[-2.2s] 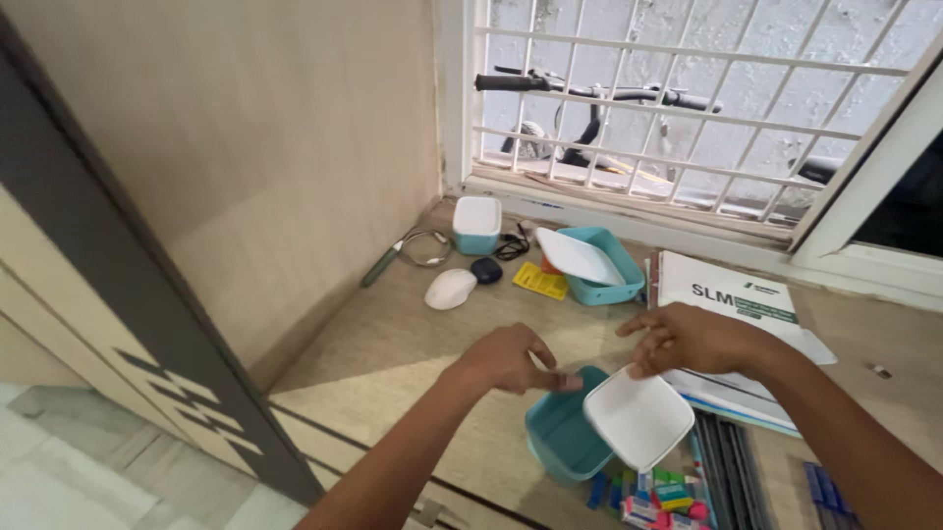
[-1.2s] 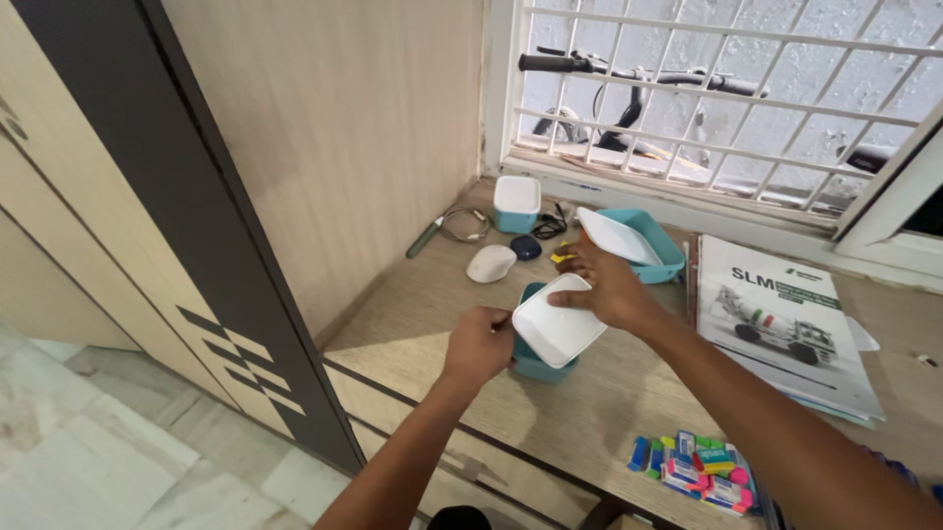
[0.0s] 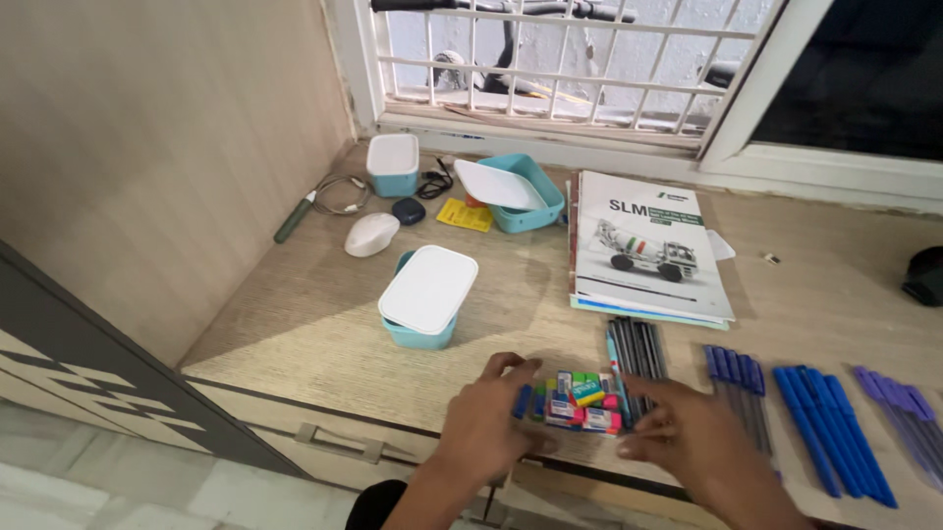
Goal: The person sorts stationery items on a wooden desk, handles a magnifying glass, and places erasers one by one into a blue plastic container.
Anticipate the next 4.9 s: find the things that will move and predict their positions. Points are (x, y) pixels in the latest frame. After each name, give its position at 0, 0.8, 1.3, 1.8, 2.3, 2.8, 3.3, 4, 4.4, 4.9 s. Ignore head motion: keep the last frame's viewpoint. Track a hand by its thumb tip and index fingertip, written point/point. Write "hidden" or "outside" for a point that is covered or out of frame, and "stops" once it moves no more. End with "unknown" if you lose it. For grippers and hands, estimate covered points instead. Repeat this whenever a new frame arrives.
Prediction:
medium teal container: (418, 327) (418, 327) (418, 327) (418, 327) (418, 327) (432, 324) (432, 326) (507, 287) (507, 300) (507, 300)
medium white lid: (429, 289) (429, 289) (429, 289) (429, 289) (429, 289) (426, 279) (420, 288) (509, 321) (517, 318) (517, 318)
yellow and green eraser: (588, 392) (586, 398) (582, 394) (598, 374) hidden hidden hidden (579, 382) stops
left hand: (551, 453)/(537, 364) (555, 445)/(541, 371) (569, 426)/(559, 351) (563, 432)/(552, 357) (503, 350)/(479, 318) (414, 295)/(385, 281) (402, 314)/(379, 296) (479, 319)/(472, 309) (429, 288)/(415, 283) (380, 246)/(341, 218)
right hand: (615, 448)/(622, 384) (592, 414)/(587, 379) (593, 409)/(587, 377) (598, 390)/(609, 363) (566, 358)/(579, 349) (447, 299)/(468, 256) (442, 310)/(461, 262) (534, 334)/(542, 292) (521, 284)/(531, 255) (419, 229)/(414, 216)

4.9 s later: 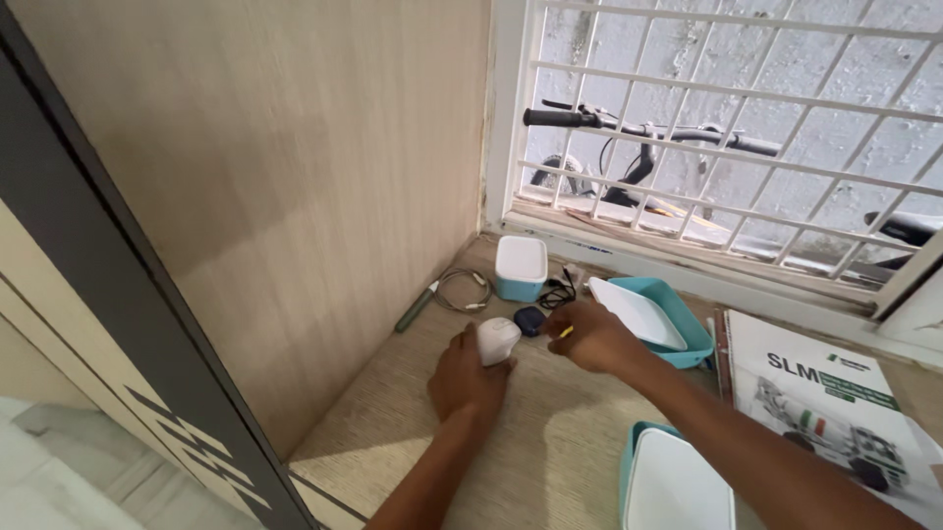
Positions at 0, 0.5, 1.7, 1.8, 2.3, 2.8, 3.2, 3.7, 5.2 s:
white computer mouse: (497, 339) (511, 337) (548, 419) (558, 430) (562, 420) (627, 414) (718, 443) (913, 469) outside
dark blue earbud case: (529, 319) (529, 319) (529, 319) (530, 322) (530, 336) (542, 349) stops
left hand: (507, 360)/(471, 321) (484, 337)/(502, 346) (552, 442)/(519, 384) (564, 455)/(530, 390) (577, 433)/(529, 379) (583, 398)/(639, 412) (667, 417)/(737, 433) (899, 463)/(922, 473) outside
right hand: (550, 348)/(544, 330) (544, 324)/(533, 308) (563, 338)/(550, 319) (546, 343)/(527, 308) (536, 353)/(517, 327) (650, 361)/(626, 347) (756, 412)/(721, 398) outside outside

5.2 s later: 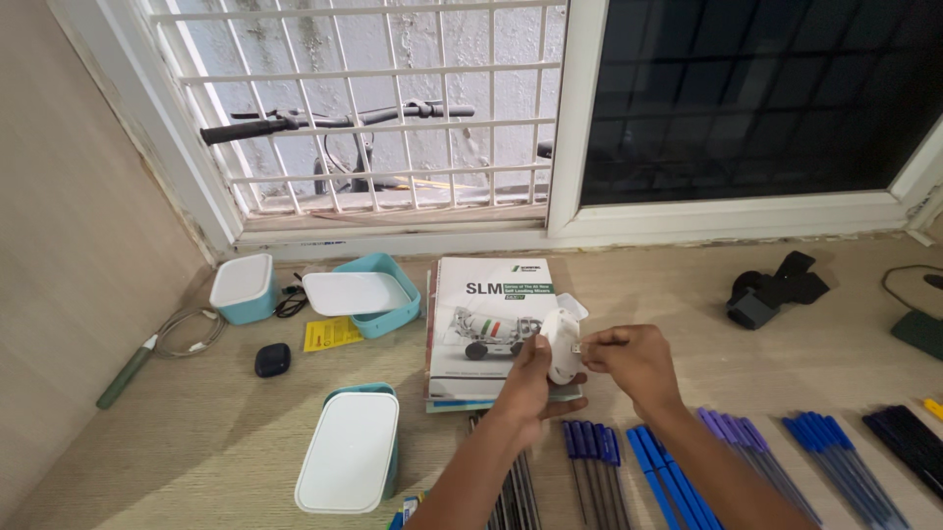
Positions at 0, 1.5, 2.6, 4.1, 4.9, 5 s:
white computer mouse: (561, 346) (551, 331) (394, 378) (340, 496) stops
dark blue earbud case: (273, 359) (273, 359) (273, 359) (273, 359) (289, 381) (288, 400)
small USB receiver: (581, 350) (585, 337) hidden hidden (602, 345) (602, 345)
left hand: (542, 338)/(557, 335) (517, 324)/(562, 337) (368, 422)/(243, 373) (231, 423)/(226, 400) (303, 389)/(282, 357) (302, 409)/(279, 377)
right hand: (591, 351)/(586, 344) (596, 346)/(593, 333) (431, 373)/(418, 361) (592, 315)/(595, 312) (338, 351)/(354, 337) (332, 378)/(353, 363)

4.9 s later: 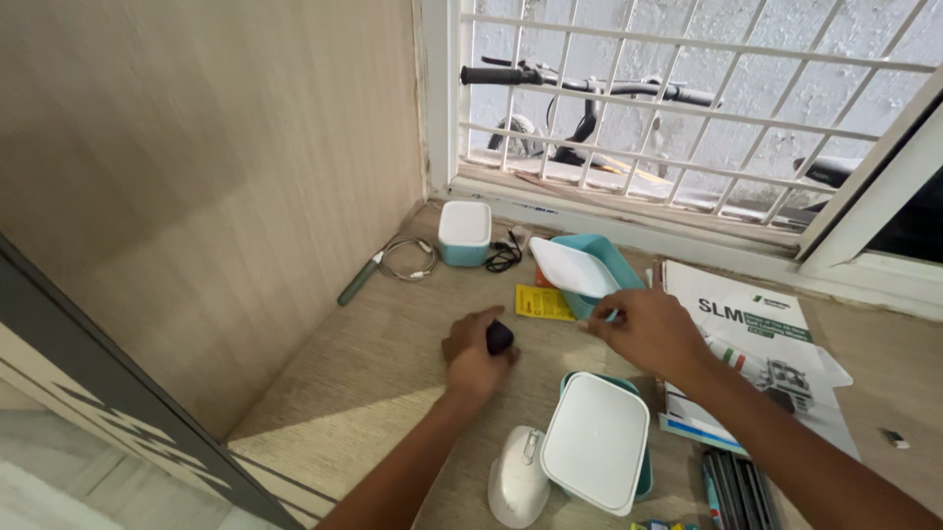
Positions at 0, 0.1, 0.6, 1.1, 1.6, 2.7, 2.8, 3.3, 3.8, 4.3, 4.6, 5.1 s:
large teal container: (598, 277) (598, 277) (598, 277) (598, 277) (598, 277) (577, 278) (582, 284) (576, 275) (590, 285) (554, 261) (498, 307) (437, 425)
large white lid: (573, 266) (573, 266) (573, 266) (573, 266) (573, 266) (563, 252) (582, 251) (562, 269) (600, 277) (571, 255) (485, 281) (418, 399)
dark blue earbud case: (498, 337) (500, 358) (505, 397) (505, 398) (499, 397) (505, 407) stops
left hand: (515, 351)/(502, 313) (519, 374)/(504, 333) (532, 413)/(511, 373) (535, 418)/(507, 372) (527, 388)/(498, 364) (511, 306)/(492, 305) (510, 307)/(491, 306) (516, 270)/(507, 286) (562, 272)/(537, 264) (533, 251)/(517, 260) (452, 312)/(431, 339) (407, 453)/(396, 498)
right hand: (583, 332)/(593, 321) (578, 359)/(590, 349) (600, 423)/(573, 371) (596, 415)/(568, 363) (635, 328)/(626, 315) (605, 268)/(603, 261) (620, 249)/(617, 240) (591, 289)/(576, 281) (622, 278)/(649, 241) (596, 262)/(615, 211) (516, 267)/(529, 211) (441, 366)/(432, 318)

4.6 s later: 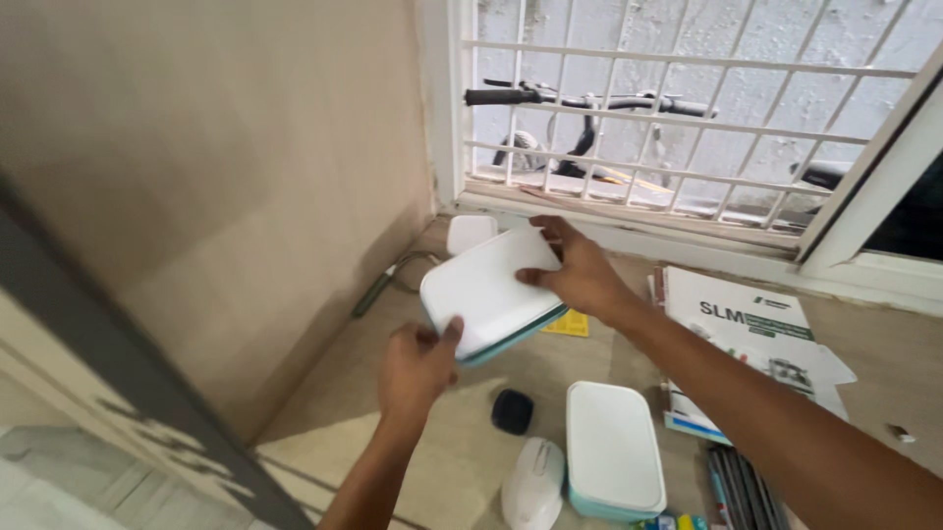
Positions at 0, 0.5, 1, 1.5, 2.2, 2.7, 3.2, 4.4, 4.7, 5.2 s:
large teal container: (504, 317) (447, 433) (460, 429) stops
large white lid: (491, 291) (430, 405) (432, 414) stops
small teal box with white lid: (471, 233) (471, 233) (471, 233) (471, 233) (477, 229) (557, 288) (590, 348) (588, 361) stops
left hand: (460, 322)/(441, 348) (421, 457)/(411, 501) (372, 439)/(382, 475) (414, 276)/(411, 285) (469, 246)/(460, 236) (538, 291)/(530, 279) (564, 356)/(553, 337) (538, 325)/(525, 309) (538, 312)/(536, 292) (545, 285)/(533, 270)
right hand: (520, 278)/(531, 224) (451, 373)/(441, 328) (458, 356)/(444, 318) (547, 285)/(545, 269) (493, 246)/(493, 240) (586, 286)/(595, 257) (620, 364)/(620, 310) (622, 312)/(619, 300) (594, 308)/(585, 291) (574, 295)/(575, 264)

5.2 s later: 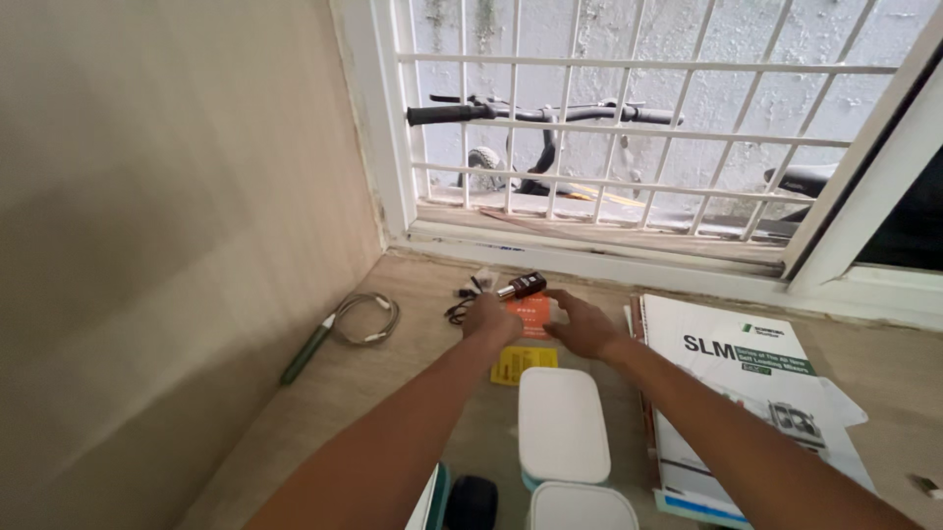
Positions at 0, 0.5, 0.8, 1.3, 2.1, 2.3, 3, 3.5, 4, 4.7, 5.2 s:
small dark perfume bottle: (522, 286) (531, 278) (525, 291) (607, 297) outside outside outside outside outside outside hidden
left hand: (511, 318)/(498, 300) (517, 291)/(501, 285) (499, 280)/(498, 287) (578, 264)/(585, 251) outside outside outside outside (864, 423)/(840, 388) (334, 330)/(336, 321) (366, 353)/(351, 325)
right hand: (546, 328)/(545, 290) (556, 332)/(551, 281) (556, 336)/(559, 279) (594, 326)/(602, 282) outside outside outside outside outside (555, 334)/(545, 322) (405, 364)/(405, 352)

